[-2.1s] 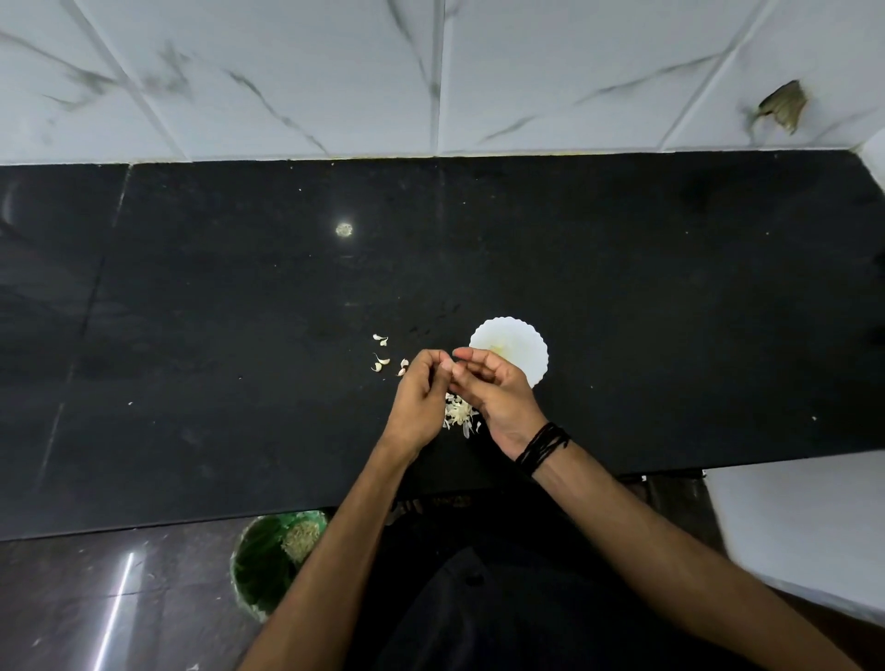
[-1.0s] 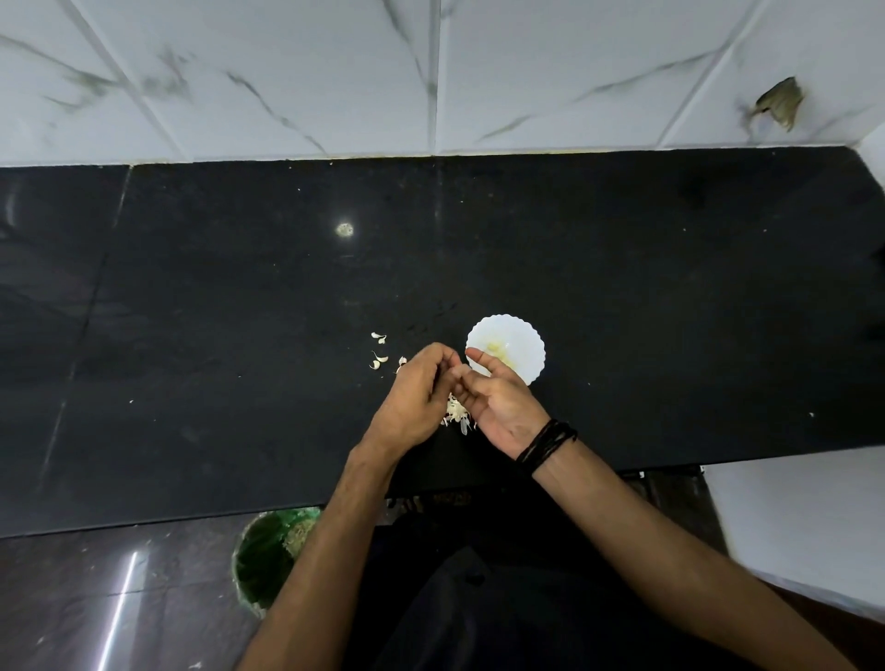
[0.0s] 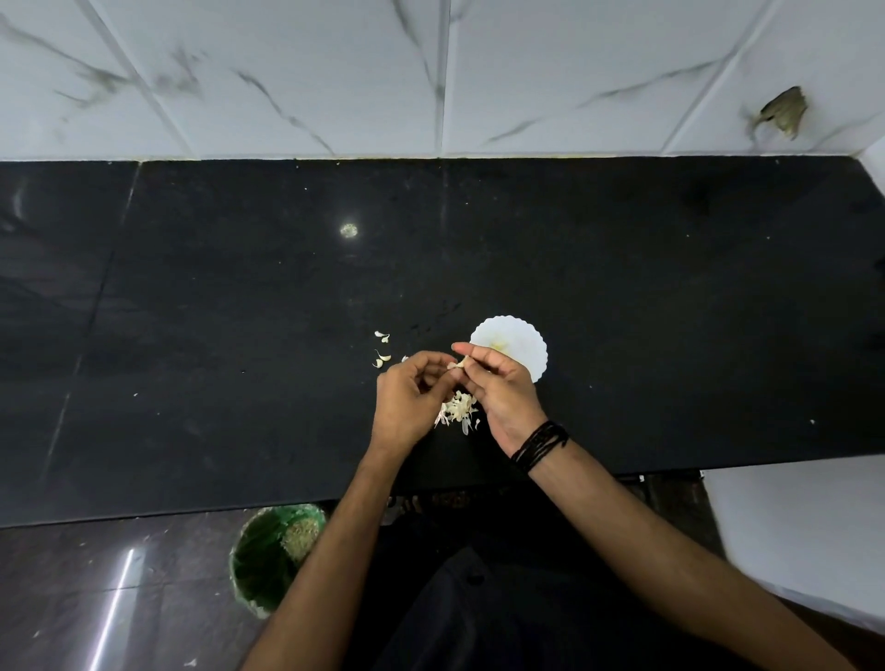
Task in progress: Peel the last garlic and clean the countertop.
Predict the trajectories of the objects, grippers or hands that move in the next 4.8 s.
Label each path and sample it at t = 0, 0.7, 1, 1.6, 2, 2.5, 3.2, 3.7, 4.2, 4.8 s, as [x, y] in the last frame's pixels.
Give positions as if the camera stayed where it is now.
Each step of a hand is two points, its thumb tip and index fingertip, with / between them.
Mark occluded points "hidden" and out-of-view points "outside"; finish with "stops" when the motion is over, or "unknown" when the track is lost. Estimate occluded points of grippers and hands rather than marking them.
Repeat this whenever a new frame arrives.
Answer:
slender garlic clove: [384, 357] [384, 357] [384, 357] [384, 357] [384, 357] [384, 357] [385, 347] [415, 355] [430, 367] [435, 371]
left hand: [456, 372]/[453, 362] [450, 363]/[448, 367] [439, 366]/[442, 367] [440, 376]/[437, 378] [457, 387]/[457, 383] [389, 367]/[383, 378] [373, 364]/[372, 369] [411, 357]/[411, 357] [426, 365]/[431, 371] [430, 371]/[436, 378]
right hand: [465, 363]/[454, 347] [459, 365]/[453, 354] [453, 368]/[453, 354] [472, 374]/[475, 354] [518, 360]/[508, 342] [427, 391]/[419, 378] [396, 348]/[392, 350] [419, 365]/[421, 360] [431, 378]/[435, 370] [435, 383]/[438, 372]

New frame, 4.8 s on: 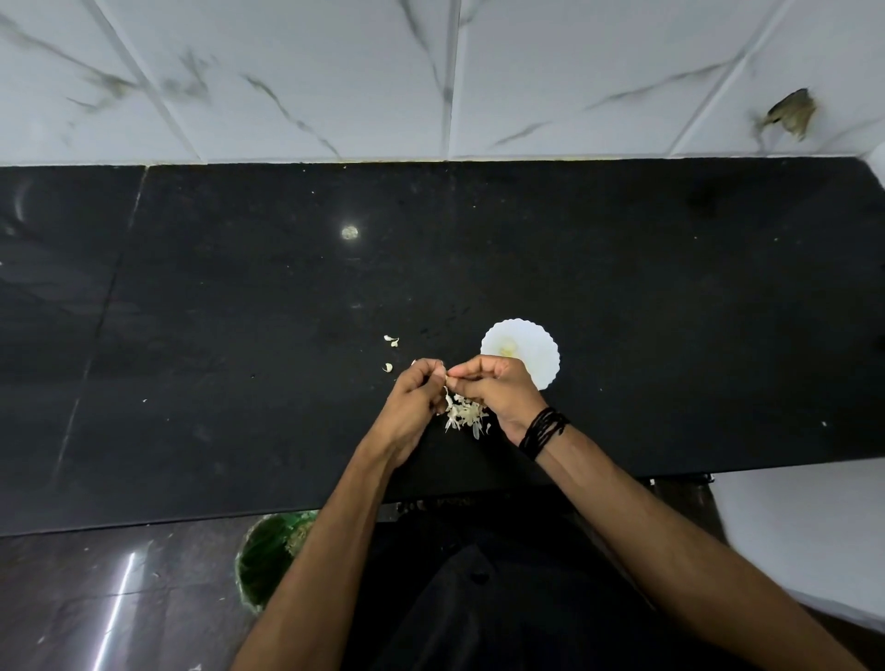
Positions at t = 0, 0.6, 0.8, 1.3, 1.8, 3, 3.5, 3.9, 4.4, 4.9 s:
slender garlic clove: [447, 375] [450, 371] [451, 366] [451, 359] [455, 363] [459, 368] [461, 373] [464, 370] [460, 376] [464, 379]
left hand: [441, 375]/[447, 382] [442, 371]/[455, 378] [445, 365]/[457, 375] [442, 352]/[450, 370] [446, 357]/[453, 363] [451, 365]/[462, 374] [449, 366]/[454, 374] [459, 375]/[462, 373] [449, 376]/[457, 377] [456, 380]/[462, 381]
right hand: [447, 387]/[450, 376] [450, 384]/[450, 375] [450, 382]/[451, 370] [455, 366]/[455, 357] [460, 363]/[478, 342] [458, 374]/[478, 332] [464, 376]/[487, 333] [471, 375]/[488, 338] [461, 383]/[474, 351] [465, 384]/[482, 352]

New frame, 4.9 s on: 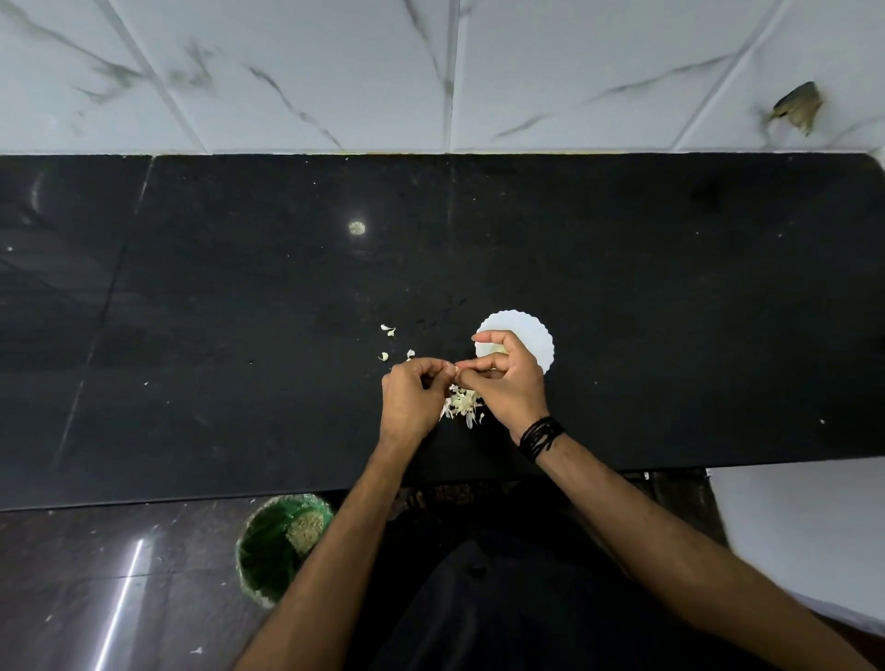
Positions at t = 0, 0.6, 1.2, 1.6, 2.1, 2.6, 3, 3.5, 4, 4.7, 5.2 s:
right hand: [458, 373]/[475, 342] [457, 370]/[478, 342] [458, 377]/[476, 349] [461, 375]/[478, 345] [459, 373]/[468, 336] [464, 374]/[476, 338] [463, 370]/[472, 335] [470, 372]/[460, 364] [462, 368]/[462, 359] [464, 356]/[475, 342] [461, 362]/[471, 345]

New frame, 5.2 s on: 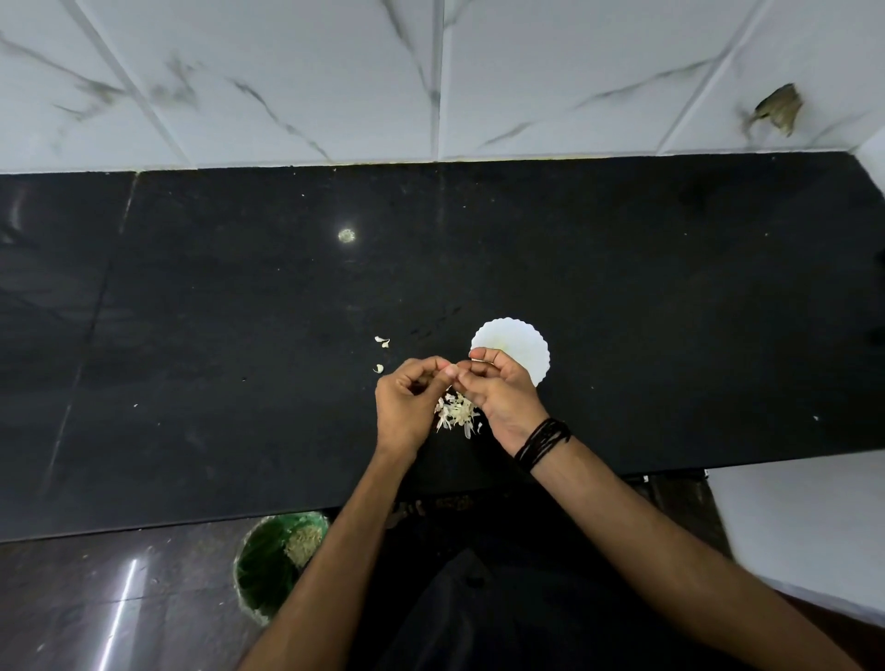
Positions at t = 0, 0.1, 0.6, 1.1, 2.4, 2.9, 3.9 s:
small pale garlic clove: [402, 373] [402, 373] [402, 373] [402, 373] [402, 373] [398, 371] [449, 370]
left hand: [451, 370]/[452, 366] [451, 374]/[453, 370] [456, 372]/[457, 375] [451, 369]/[454, 372] [419, 389]/[408, 411] [389, 388]/[387, 396] [446, 372]/[444, 370]
right hand: [458, 373]/[467, 356] [457, 377]/[463, 357] [458, 380]/[459, 356] [454, 375]/[454, 347] [421, 379]/[412, 367] [400, 369]/[401, 372] [451, 380]/[450, 371]

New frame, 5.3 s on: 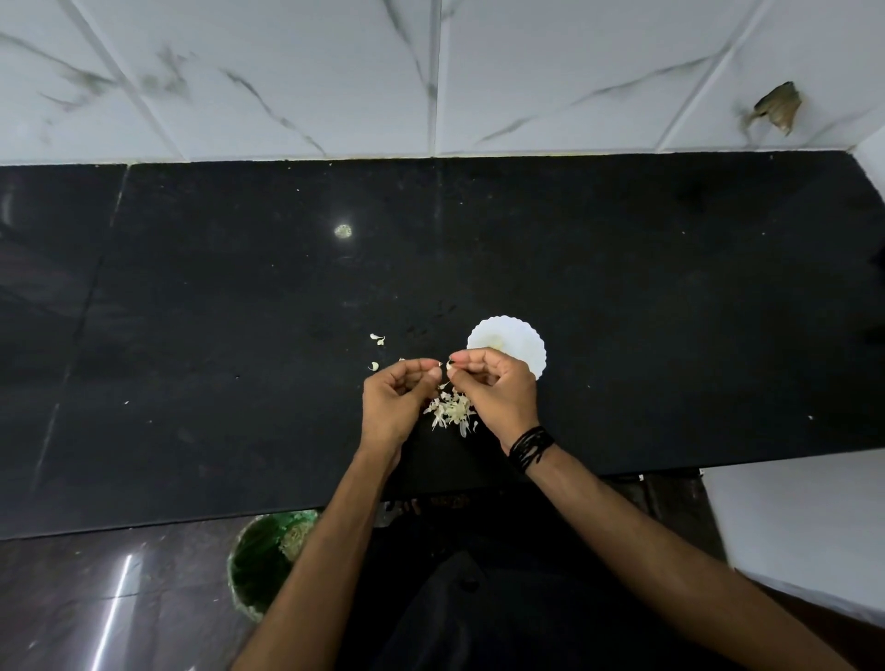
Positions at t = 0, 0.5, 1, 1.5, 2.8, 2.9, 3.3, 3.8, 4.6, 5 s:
small pale garlic clove: [449, 367] [447, 376] [446, 380] [452, 388] [454, 379] [454, 382] [499, 369] hidden hidden hidden
plump white garlic clove: [373, 365] [373, 365] [373, 365] [373, 365] [373, 365] [373, 365] [373, 365] [373, 365] [375, 362] [421, 370]
left hand: [438, 374]/[437, 367] [441, 373]/[441, 373] [439, 376]/[445, 382] [441, 381]/[450, 389] [446, 377]/[453, 387] [440, 375]/[443, 382] [454, 385]/[445, 387] [433, 383]/[422, 390] [372, 392]/[374, 392] [415, 377]/[416, 372]
right hand: [451, 371]/[454, 360] [441, 376]/[475, 361] [449, 382]/[471, 356] [453, 394]/[458, 353] [450, 381]/[488, 347] [458, 382]/[488, 345] [510, 353]/[514, 331] [446, 355]/[441, 338] [382, 362]/[374, 354] [423, 371]/[436, 331]

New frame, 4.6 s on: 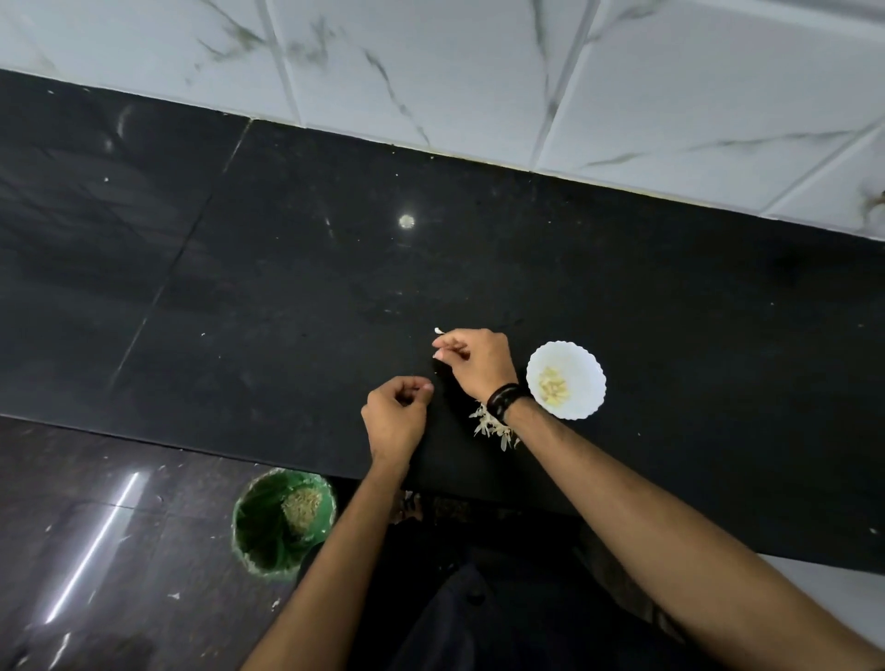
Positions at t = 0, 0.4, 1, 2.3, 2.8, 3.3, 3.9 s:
plump white garlic clove: [436, 356] [482, 375] [503, 378] [491, 362] [494, 362] [501, 363] [506, 367]
left hand: [428, 384]/[429, 384] [472, 379]/[476, 376] [497, 378]/[497, 376] [490, 374]/[499, 367] [487, 362]/[495, 365] [501, 367]/[495, 366] [499, 364]/[499, 365]
right hand: [442, 357]/[436, 347] [485, 376]/[506, 340] [498, 377]/[538, 351] [492, 366]/[521, 339] [490, 362]/[526, 333] [498, 365]/[529, 322] [507, 369]/[542, 346]

